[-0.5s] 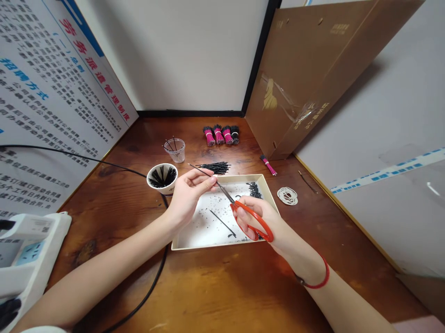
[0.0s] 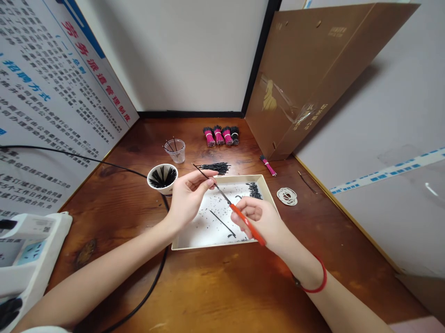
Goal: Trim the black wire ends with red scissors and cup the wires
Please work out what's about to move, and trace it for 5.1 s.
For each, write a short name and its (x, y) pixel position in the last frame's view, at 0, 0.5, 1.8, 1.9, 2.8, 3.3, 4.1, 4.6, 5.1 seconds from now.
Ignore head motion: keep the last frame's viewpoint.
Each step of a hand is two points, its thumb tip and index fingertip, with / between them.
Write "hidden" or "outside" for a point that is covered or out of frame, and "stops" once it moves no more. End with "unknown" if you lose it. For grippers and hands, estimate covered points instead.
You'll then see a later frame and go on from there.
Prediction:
red-handled scissors: (241, 216) (247, 211) (247, 215) (247, 215) (253, 225) stops
short black wire: (204, 175) (201, 173) (200, 176) (201, 176) (217, 189) (223, 192) (233, 200) (237, 199) (236, 197)
left hand: (218, 179)/(218, 174) (217, 179)/(216, 176) (218, 182)/(217, 180) (219, 183)/(218, 181) (234, 199)/(226, 193) (237, 203)/(232, 199) (233, 205)/(227, 218) (239, 211)/(232, 221) (231, 207)/(224, 214)
right hand: (223, 218)/(235, 218) (232, 210)/(239, 217) (228, 222)/(240, 218) (229, 222)/(241, 218) (230, 206)/(228, 211) (232, 207)/(232, 216) (237, 211)/(239, 222) stops

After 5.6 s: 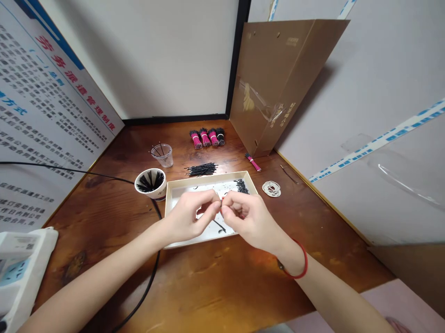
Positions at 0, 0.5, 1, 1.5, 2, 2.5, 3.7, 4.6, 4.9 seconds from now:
red-handled scissors: (232, 214) (232, 214) (232, 214) (232, 214) (232, 214) (232, 214) (232, 214) (232, 214) (215, 206)
short black wire: (222, 199) (223, 187) (232, 176) (233, 181) (228, 205) (230, 198) (275, 181) (161, 151) hidden
left hand: (220, 202)/(215, 216) (223, 181)/(215, 201) (219, 174)/(218, 182) (222, 182)/(219, 186) (232, 190)/(228, 212) (228, 199)/(216, 212) (218, 190)/(215, 197) (214, 206)/(222, 204) (200, 208)/(206, 206)
right hand: (221, 211)/(231, 219) (228, 186)/(234, 197) (236, 178)/(247, 185) (238, 182)/(246, 190) (228, 204)/(236, 213) (231, 196)/(235, 208) (283, 166)/(280, 174) (168, 145)/(166, 149) (228, 203)/(231, 208)

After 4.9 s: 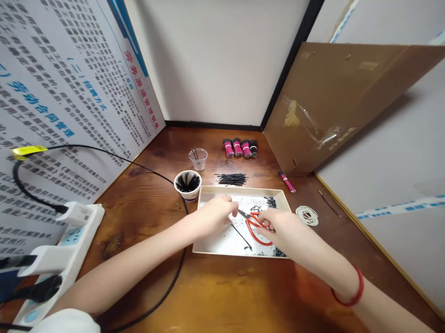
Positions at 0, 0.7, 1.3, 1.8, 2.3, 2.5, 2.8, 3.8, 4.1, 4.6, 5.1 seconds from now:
red-handled scissors: (257, 225) (268, 213) (268, 221) (265, 227) (262, 224) (262, 224) (263, 223) (288, 225) (288, 226) (286, 225) (300, 219)
short black wire: (241, 235) (251, 225) (240, 220) (237, 204) (239, 205) (239, 205) (239, 205) (242, 177) hidden hidden hidden
short black wire: hidden hidden hidden hidden hidden hidden hidden hidden hidden (193, 173) (263, 208)
left hand: (228, 219)/(234, 219) (240, 221)/(239, 226) (253, 223)/(248, 221) (243, 207)/(242, 205) (243, 208)/(241, 206) (243, 208)/(241, 207) (244, 208)/(243, 206) (237, 177)/(241, 176) (194, 179)/(198, 174) (194, 170)/(193, 171) (252, 205)/(242, 206)
right hand: (258, 221)/(262, 227) (258, 217)/(262, 210) (248, 219)/(262, 217) (261, 226)/(262, 220) (260, 227)/(258, 222) (260, 228)/(258, 222) (261, 225)/(259, 222) (278, 221)/(278, 217) (278, 220)/(277, 216) (277, 221)/(276, 217) (273, 213)/(281, 210)

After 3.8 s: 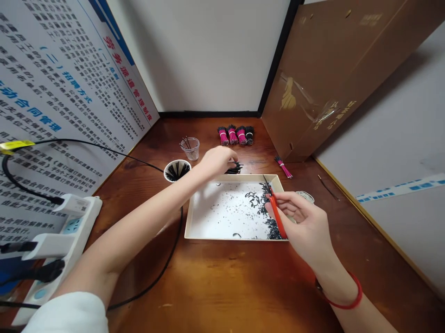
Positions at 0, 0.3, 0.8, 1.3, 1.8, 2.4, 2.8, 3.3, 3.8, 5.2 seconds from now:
red-handled scissors: (275, 207) (275, 208) (273, 208) (285, 201) (269, 205) (261, 216) (254, 212) stops
short black wire: hidden hidden (182, 161) (248, 191) (243, 202) (232, 192) (226, 191) (220, 193) (227, 191) (228, 192)
left hand: (230, 165)/(234, 163) (184, 168)/(189, 163) (182, 158)/(182, 160) (236, 189)/(224, 189) (247, 207)/(248, 203) (236, 196)/(237, 196) (233, 192)/(234, 191) (233, 192)/(234, 192) stops
right hand: (266, 204)/(266, 201) (266, 204)/(265, 200) (265, 205)/(264, 201) (259, 196)/(269, 193) (243, 205)/(258, 201) (249, 211)/(255, 204) (252, 213)/(252, 209) (252, 215)/(250, 210) (252, 215)/(252, 213) (254, 216)/(254, 214)

